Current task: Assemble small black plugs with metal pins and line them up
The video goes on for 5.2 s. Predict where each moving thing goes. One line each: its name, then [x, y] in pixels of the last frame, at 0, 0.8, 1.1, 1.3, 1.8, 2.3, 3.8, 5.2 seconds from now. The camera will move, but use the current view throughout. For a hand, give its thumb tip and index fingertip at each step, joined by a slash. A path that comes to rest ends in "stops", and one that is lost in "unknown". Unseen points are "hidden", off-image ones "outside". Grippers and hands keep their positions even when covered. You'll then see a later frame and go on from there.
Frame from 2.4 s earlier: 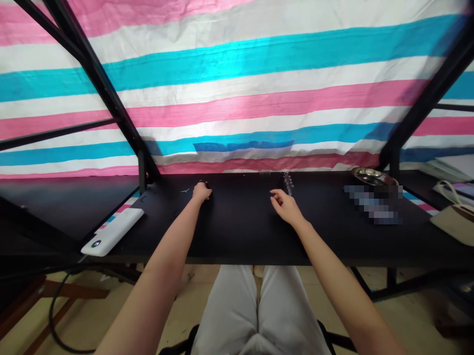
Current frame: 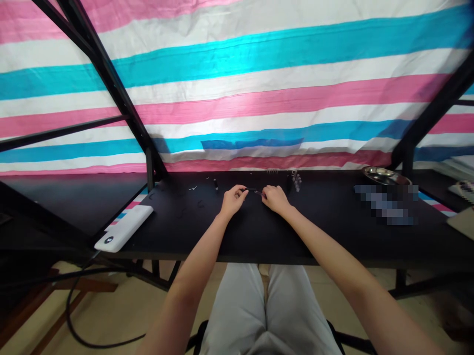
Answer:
small black plug: [245, 189] [251, 193] [250, 190] [250, 190] [252, 191] [254, 192] [222, 182] [223, 182]
small metal pin: [258, 192] [259, 195] [259, 194] [260, 194] [260, 196] [259, 193] hidden [224, 187]
left hand: [247, 191]/[246, 189] [252, 196]/[251, 194] [252, 194]/[250, 192] [253, 194]/[251, 192] [255, 195]/[253, 193] [260, 195]/[256, 197] [224, 187]/[221, 189] [280, 189]/[282, 187]
right hand: [264, 196]/[265, 196] [264, 196]/[265, 196] [262, 195]/[261, 196] [263, 195]/[261, 196] [262, 196]/[261, 198] [260, 195]/[258, 196] [259, 199]/[255, 197] [296, 189]/[297, 190]

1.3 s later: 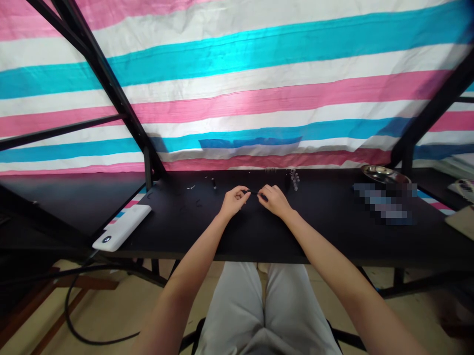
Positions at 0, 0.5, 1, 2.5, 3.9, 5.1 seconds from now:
small black plug: [247, 190] [248, 191] [250, 192] [219, 182] stops
small black plug: hidden hidden hidden hidden [278, 184] [257, 192]
small metal pin: [257, 194] [258, 195] [256, 193] hidden [221, 187] [221, 187]
small metal pin: hidden hidden hidden hidden [295, 186] [269, 193]
left hand: [250, 194]/[248, 191] [252, 195]/[250, 192] [257, 195]/[253, 197] [222, 187]/[219, 188] [278, 188]/[280, 187] [260, 192]/[258, 191]
right hand: [260, 195]/[258, 196] [260, 196]/[259, 197] [257, 195]/[256, 196] [257, 199]/[252, 197] [295, 189]/[295, 190] [276, 194]/[274, 193]

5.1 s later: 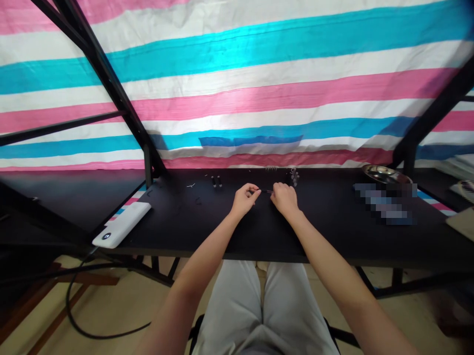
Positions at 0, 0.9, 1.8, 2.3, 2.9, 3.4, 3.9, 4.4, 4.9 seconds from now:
small black plug: [256, 191] [259, 192] [254, 187] [228, 181] stops
small metal pin: [269, 192] [265, 192] [258, 192] hidden hidden hidden hidden [226, 185] [226, 185]
left hand: [260, 191]/[257, 190] [261, 194]/[258, 192] [260, 190]/[257, 193] [230, 184]/[228, 185] [227, 187]/[226, 188] [227, 186]/[225, 187] [227, 186]/[224, 188] [261, 190]/[260, 186] [287, 187]/[291, 175]
right hand: [276, 194]/[273, 192] [267, 194]/[266, 195] [261, 196]/[257, 189] [263, 196]/[259, 195] [265, 196]/[261, 196] [275, 187]/[275, 194] [297, 188]/[298, 188] [294, 187]/[298, 186] [293, 185]/[297, 184]

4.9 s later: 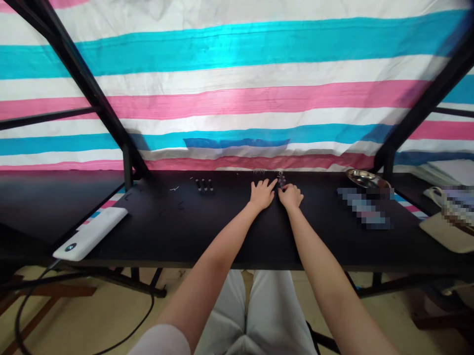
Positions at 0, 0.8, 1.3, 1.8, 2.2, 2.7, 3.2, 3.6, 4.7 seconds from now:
small black plug: hidden [259, 185] [259, 185] [259, 186] [257, 188] [226, 185] [216, 185] [217, 185] hidden
small metal pin: [281, 187] [275, 190] [274, 190] [269, 189] [264, 190] hidden hidden hidden hidden
left hand: [274, 192]/[277, 180] [264, 183]/[263, 182] [263, 183]/[264, 181] [264, 185]/[264, 181] [262, 186]/[261, 185] [229, 189]/[227, 189] [219, 190]/[217, 192] [219, 189]/[216, 192] [229, 186]/[234, 174]
right hand: [280, 189]/[284, 188] [275, 192]/[276, 192] [275, 192]/[276, 191] [268, 189]/[270, 191] [264, 190]/[265, 192] [253, 198]/[252, 197] [255, 198]/[254, 198] [256, 198]/[255, 200] [263, 196]/[262, 200]

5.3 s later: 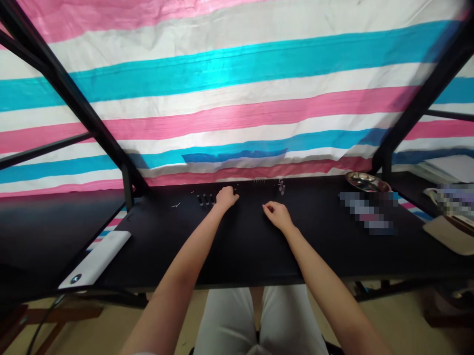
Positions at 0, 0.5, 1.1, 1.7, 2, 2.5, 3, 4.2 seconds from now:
left hand: [236, 196]/[233, 195] [223, 206]/[222, 203] [226, 203]/[224, 205] [223, 202]/[220, 206] [224, 203]/[220, 206] [224, 204]/[220, 205] [224, 210]/[219, 209] [276, 198]/[278, 186]
right hand: [265, 206]/[265, 212] [266, 209]/[266, 214] [266, 208]/[266, 213] [266, 208]/[267, 213] [266, 208]/[267, 214] [266, 208]/[267, 213] [281, 201]/[280, 206] [282, 195]/[283, 194]

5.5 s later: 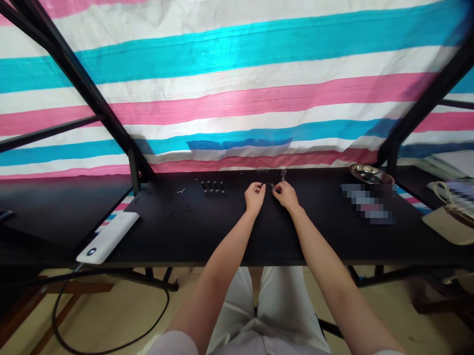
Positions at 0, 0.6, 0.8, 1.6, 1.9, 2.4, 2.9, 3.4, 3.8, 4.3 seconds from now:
small black plug: [261, 186] [261, 186] [262, 188] [269, 188] [269, 189] [260, 192] [230, 187] stops
small metal pin: [273, 186] [272, 187] [272, 188] [270, 189] [270, 190] [259, 192] [230, 191] stops
left hand: [264, 185]/[262, 186] [265, 186]/[263, 185] [265, 187]/[264, 186] [268, 188]/[268, 188] [268, 190]/[267, 188] [240, 191]/[241, 196] [224, 194]/[226, 200] stops
right hand: [274, 191]/[275, 191] [275, 190]/[276, 191] [275, 190]/[276, 191] [270, 189]/[270, 190] [268, 190]/[267, 191] [258, 194]/[258, 193] [231, 192]/[233, 192] [228, 192]/[229, 191] [231, 193]/[232, 192] [254, 189]/[252, 190]

